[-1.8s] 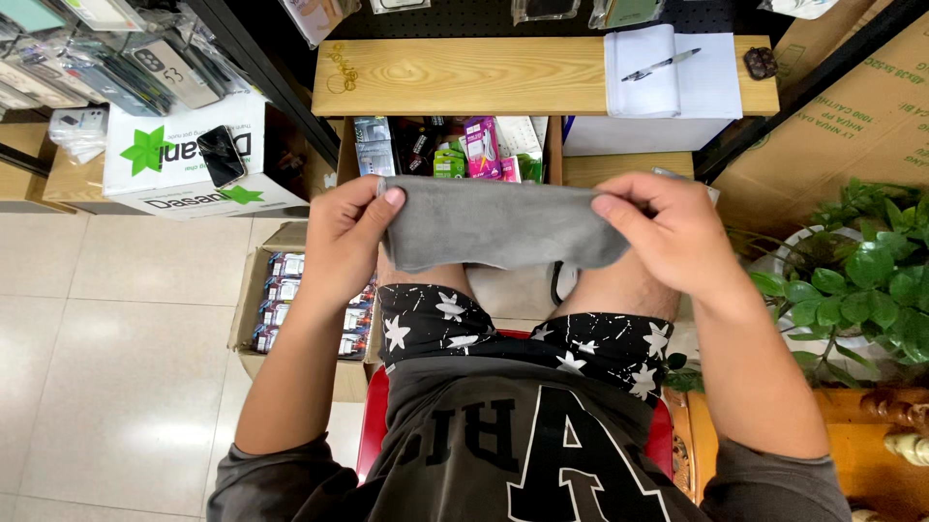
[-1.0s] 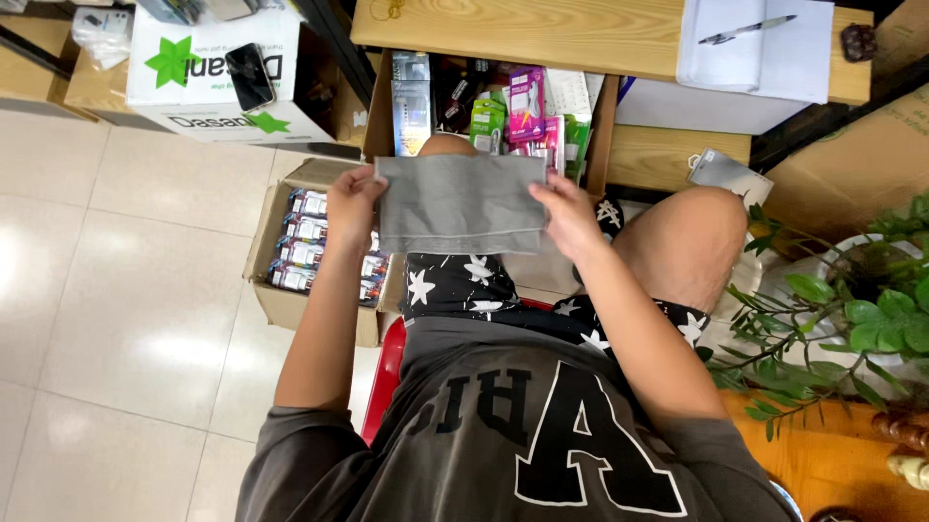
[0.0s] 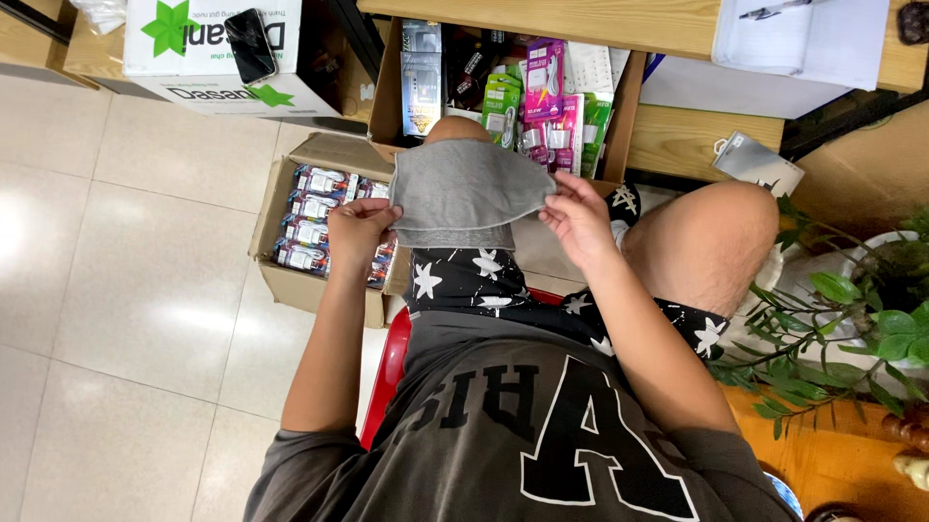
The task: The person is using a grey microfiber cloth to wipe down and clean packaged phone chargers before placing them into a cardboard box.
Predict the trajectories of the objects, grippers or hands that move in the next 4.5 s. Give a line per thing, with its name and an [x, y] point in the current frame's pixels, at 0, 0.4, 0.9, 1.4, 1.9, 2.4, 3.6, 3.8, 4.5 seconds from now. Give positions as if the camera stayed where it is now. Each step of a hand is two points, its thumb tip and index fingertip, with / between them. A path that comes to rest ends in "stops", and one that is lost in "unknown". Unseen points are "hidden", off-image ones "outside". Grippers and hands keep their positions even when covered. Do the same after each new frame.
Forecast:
grey microfiber cloth: [464, 193] [466, 191] [467, 192] [461, 203] [465, 201] [465, 200] [524, 173] [562, 143] [611, 58]
left hand: [401, 208]/[389, 206] [401, 216]/[396, 221] [385, 219]/[377, 217] [387, 239]/[377, 229] [401, 222]/[406, 211] [412, 183]/[406, 179] [413, 171]/[407, 149] [381, 162]/[353, 152] outside/[204, 36]
right hand: [547, 200]/[557, 173] [551, 208]/[560, 182] [558, 214]/[555, 200] [537, 240]/[536, 218] [522, 234]/[520, 218] [531, 184]/[534, 180] [648, 176]/[651, 136] [737, 166]/[772, 121] outside

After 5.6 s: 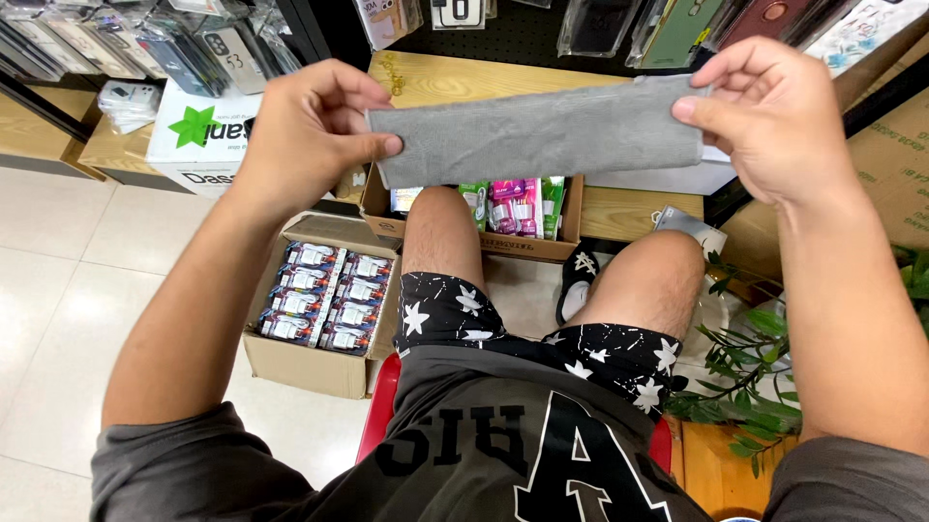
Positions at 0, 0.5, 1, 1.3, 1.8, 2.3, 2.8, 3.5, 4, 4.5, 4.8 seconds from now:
grey microfiber cloth: [537, 135] [527, 213] [529, 242] [519, 237] [524, 273] [524, 297] [535, 308] [562, 180] [629, 114] [625, 105] [637, 106]
pink charger pack: [523, 212] [523, 212] [523, 212] [523, 212] [523, 212] [523, 212] [523, 212] [523, 212] [523, 212] [546, 219] hidden
left hand: [399, 145]/[384, 106] [482, 198]/[480, 189] [538, 227]/[531, 216] [543, 234]/[529, 212] [524, 264]/[539, 244] [510, 274]/[522, 263] [500, 314]/[515, 278] [517, 153]/[521, 150] [576, 236]/[566, 236] [522, 232]/[538, 223] [543, 212]/[534, 196]
right hand: [674, 107]/[698, 83] [584, 187]/[595, 156] [535, 244]/[546, 203] [532, 259]/[535, 218] [542, 297]/[549, 266] [536, 331]/[544, 328] [564, 304]/[582, 268] [564, 178]/[555, 176] [634, 105]/[630, 103] [627, 97]/[619, 101] [640, 97]/[636, 96]

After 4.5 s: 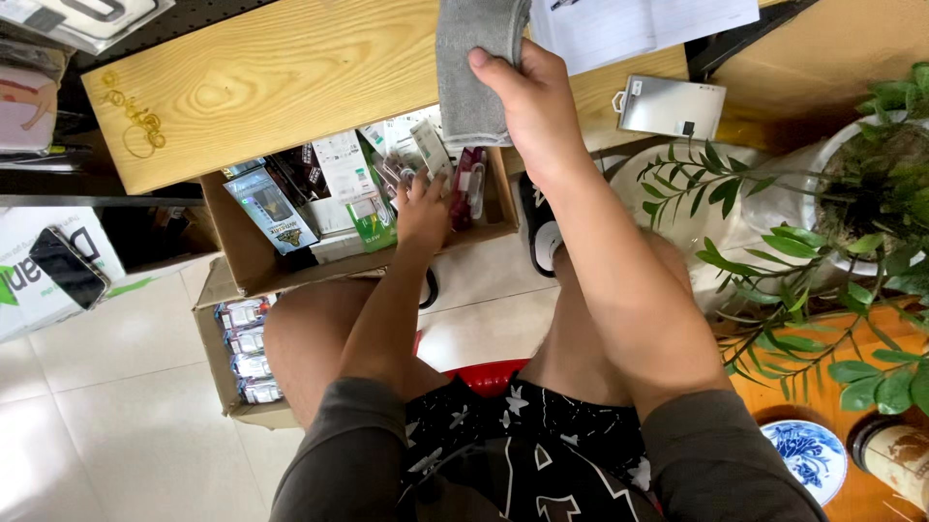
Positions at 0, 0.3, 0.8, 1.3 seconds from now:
grey microfiber cloth: [478, 65] [499, 56] [507, 53] [506, 66]
left hand: [441, 218]/[457, 192] [454, 186]/[435, 165] [452, 166]/[449, 115] [415, 164]/[395, 148]
right hand: [474, 56]/[466, 56] [497, 42]/[492, 31] [508, 31]/[503, 33] [509, 37]/[514, 51]

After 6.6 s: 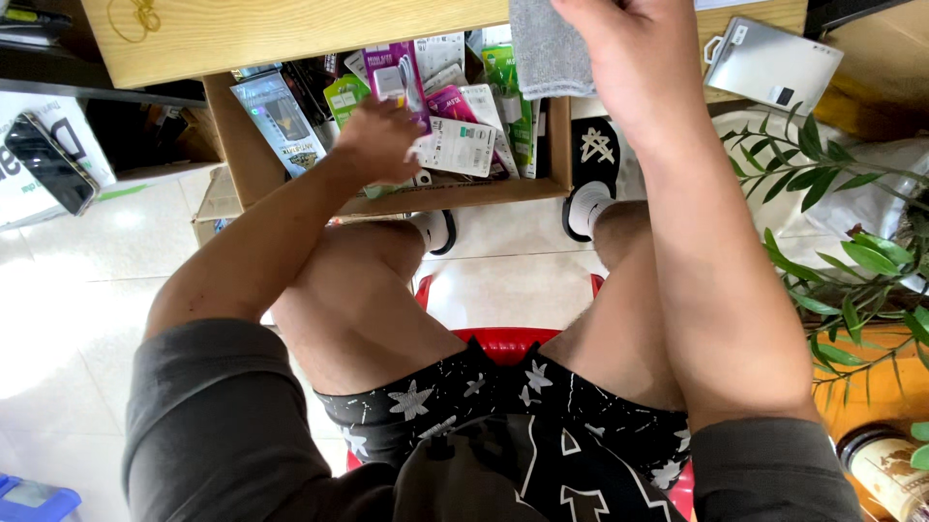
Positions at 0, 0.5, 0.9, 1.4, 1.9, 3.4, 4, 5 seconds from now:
grey microfiber cloth: hidden hidden hidden [544, 19] [523, 14] [547, 8] [565, 13] [608, 6]
pink charger pack: [395, 84] [379, 76] [404, 69] [404, 69] [404, 69] [404, 69] [451, 94] [451, 93]
left hand: [418, 162]/[408, 140] [403, 174]/[457, 141] [427, 169]/[440, 128] [442, 165]/[483, 96] [437, 171]/[481, 112] [448, 163]/[493, 126] [446, 131]/[464, 77] [420, 108]/[420, 94]

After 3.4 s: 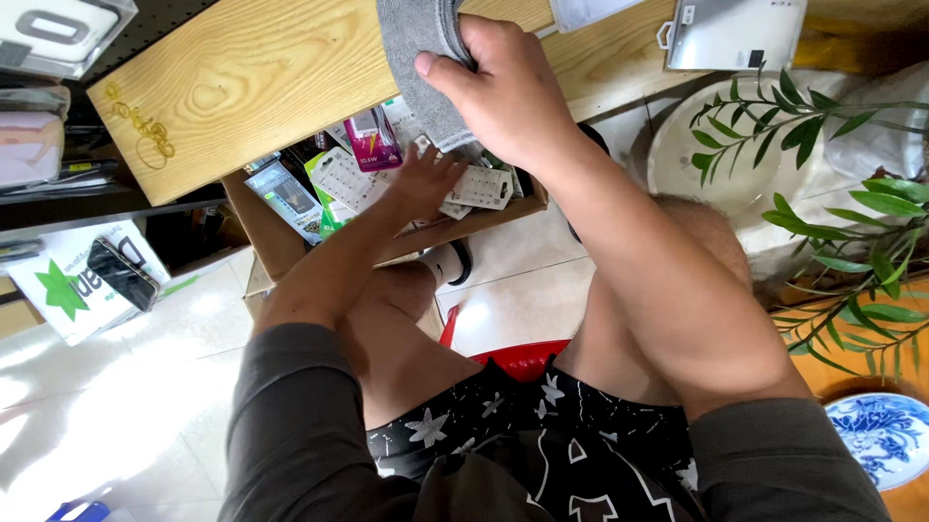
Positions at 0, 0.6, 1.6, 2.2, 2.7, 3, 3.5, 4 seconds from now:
grey microfiber cloth: [425, 65] [438, 65] [491, 40] [459, 28] [427, 24] [416, 32] [299, 49] [287, 38]
pink charger pack: [373, 139] [410, 141] [417, 139] [420, 151] [413, 165] stops
left hand: [432, 200]/[464, 158] [413, 175]/[420, 124] [389, 160]/[387, 148] [369, 166]/[365, 158] [308, 185]/[314, 168] [275, 350]/[307, 301] [360, 371]/[317, 332] [358, 369]/[320, 328]
right hand: [420, 63]/[456, 80] [438, 53]/[464, 68] [472, 8]/[475, 0] [436, 56]/[429, 15] [412, 60]/[405, 18] [404, 67]/[388, 27] [290, 75]/[271, 9] [286, 75]/[278, 52]

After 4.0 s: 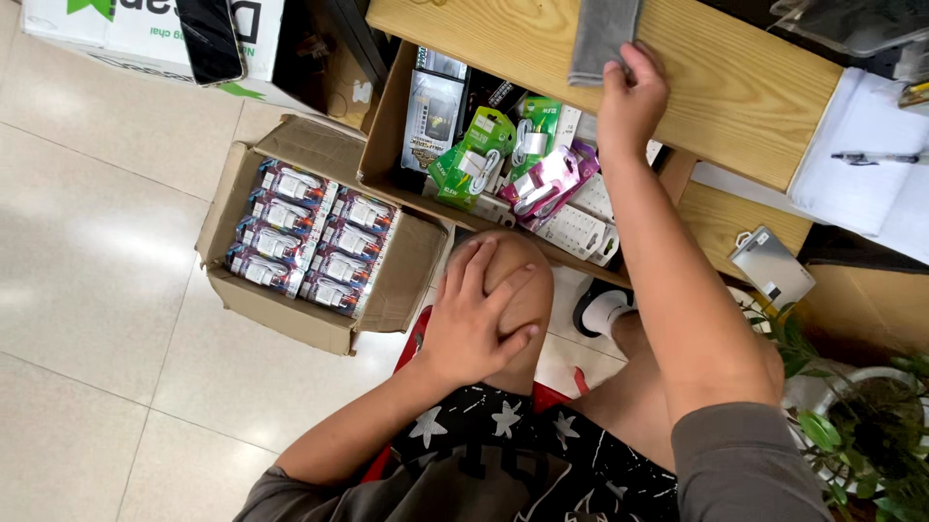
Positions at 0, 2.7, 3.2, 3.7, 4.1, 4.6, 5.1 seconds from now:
grey microfiber cloth: [602, 32] [596, 55] stops
blue and purple charger pack: [293, 183] [293, 183] [293, 183] [293, 183] [293, 183] [294, 190] [295, 205]
left hand: [537, 326]/[531, 269] [317, 265]/[286, 267] [305, 265]/[267, 256] [306, 238]/[281, 213] [326, 217]/[299, 190] [323, 209]/[333, 210] [309, 241]/[314, 246]

